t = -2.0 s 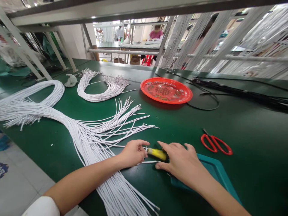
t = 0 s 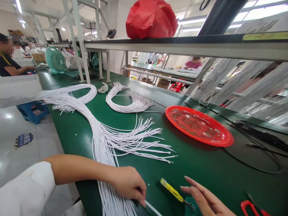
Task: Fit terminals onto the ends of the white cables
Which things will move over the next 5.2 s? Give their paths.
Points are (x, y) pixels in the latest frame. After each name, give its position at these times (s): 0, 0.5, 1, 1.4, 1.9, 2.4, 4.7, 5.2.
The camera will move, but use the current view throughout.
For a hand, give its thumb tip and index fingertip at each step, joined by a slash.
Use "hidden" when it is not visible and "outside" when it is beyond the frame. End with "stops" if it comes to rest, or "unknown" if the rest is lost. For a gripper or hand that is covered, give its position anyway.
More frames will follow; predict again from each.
white cable: (151, 208) (168, 175) (167, 182) (164, 168) (164, 169) (163, 170) hidden hidden
left hand: (144, 208)/(143, 205) (165, 175)/(166, 180) (167, 180)/(171, 185) (163, 167)/(163, 172) (165, 169)/(163, 175) (165, 169)/(164, 175) unknown

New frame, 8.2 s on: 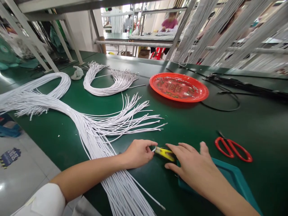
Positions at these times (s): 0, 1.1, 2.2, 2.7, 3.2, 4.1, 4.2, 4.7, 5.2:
white cable: (154, 149) (154, 145) (155, 149) (154, 149) (150, 137) (123, 148) stops
white cable: hidden hidden hidden hidden (146, 191) (156, 210) (165, 205) (162, 150) (159, 149)
left hand: (153, 153)/(158, 145) (153, 149)/(159, 140) (154, 153)/(158, 143) (152, 153)/(157, 145) (149, 140)/(151, 130) (155, 208)/(151, 204) (159, 199)/(156, 197) (159, 152)/(160, 153) (160, 148)/(161, 151)
right hand: (170, 159)/(167, 148) (167, 148)/(167, 153) (172, 155)/(172, 160) (167, 160)/(166, 147) (179, 145)/(175, 138) (185, 142)/(178, 139) (185, 143)/(178, 140) (172, 150)/(167, 147) (163, 148)/(161, 151)

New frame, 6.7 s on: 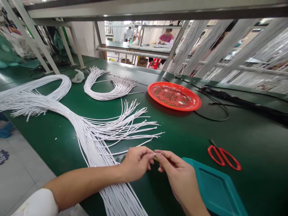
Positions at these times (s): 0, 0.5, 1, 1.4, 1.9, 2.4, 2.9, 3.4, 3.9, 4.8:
white cable: (154, 154) (155, 152) (157, 161) (152, 154) (151, 156) (154, 155) (153, 154) (151, 149) (151, 155) (154, 154)
left hand: (152, 154)/(155, 159) (153, 153)/(155, 156) (155, 163)/(155, 164) (152, 159)/(156, 148) (151, 159)/(155, 151) (154, 159)/(159, 150) (153, 158)/(159, 148) (151, 155)/(156, 145) (150, 160)/(158, 150) (152, 158)/(161, 150)
right hand: (157, 153)/(154, 154) (161, 166)/(157, 165) (167, 160)/(166, 165) (172, 164)/(167, 158) (170, 162)/(170, 165) (160, 153)/(157, 154) (159, 153)/(156, 151) (162, 156)/(159, 158) (156, 154)/(157, 161) (158, 154)/(158, 161)

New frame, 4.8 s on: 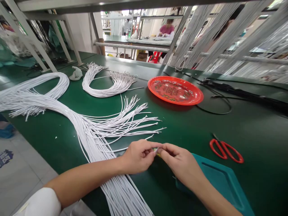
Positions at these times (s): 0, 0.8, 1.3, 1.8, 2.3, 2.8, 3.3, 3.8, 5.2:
white cable: (155, 150) (152, 148) (153, 151) (151, 148) (139, 125) (125, 145) (125, 145) (125, 145) hidden
white cable: hidden hidden hidden hidden hidden (146, 166) (165, 160) (165, 160) (158, 148)
yellow clip: (158, 154) (162, 154) (164, 155) (167, 157) stops
left hand: (153, 154)/(162, 146) (154, 153)/(155, 144) (154, 156)/(155, 147) (152, 153)/(153, 144) (142, 126)/(141, 114) (150, 173)/(149, 165) (161, 162)/(161, 161) (161, 158)/(165, 157) (156, 150)/(157, 153)
right hand: (159, 150)/(160, 157) (169, 157)/(171, 160) (169, 159)/(168, 154) (162, 161)/(165, 147) (175, 148)/(171, 141) (177, 148)/(171, 141) (178, 148)/(170, 145) (173, 160)/(169, 161) (173, 151)/(169, 151)

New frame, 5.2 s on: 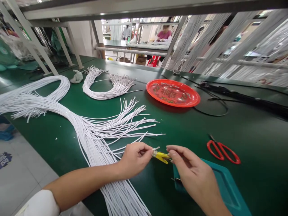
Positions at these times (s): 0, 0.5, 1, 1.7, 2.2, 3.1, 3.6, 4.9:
white cable: (155, 149) (155, 155) (154, 150) (155, 151) (155, 154) (155, 154) (155, 152) (151, 154)
left hand: (153, 151)/(154, 154) (156, 153)/(157, 159) (156, 150)/(155, 154) (153, 153)/(154, 157) (152, 156)/(154, 159) (152, 155)/(154, 158) (152, 154)/(154, 156) (152, 158)/(153, 148)
right hand: (170, 151)/(165, 151) (159, 154)/(156, 156) (158, 149)/(154, 153) (157, 153)/(153, 154) (157, 154)/(158, 165) (159, 156)/(157, 157) (159, 155)/(156, 155) (171, 160)/(168, 161)

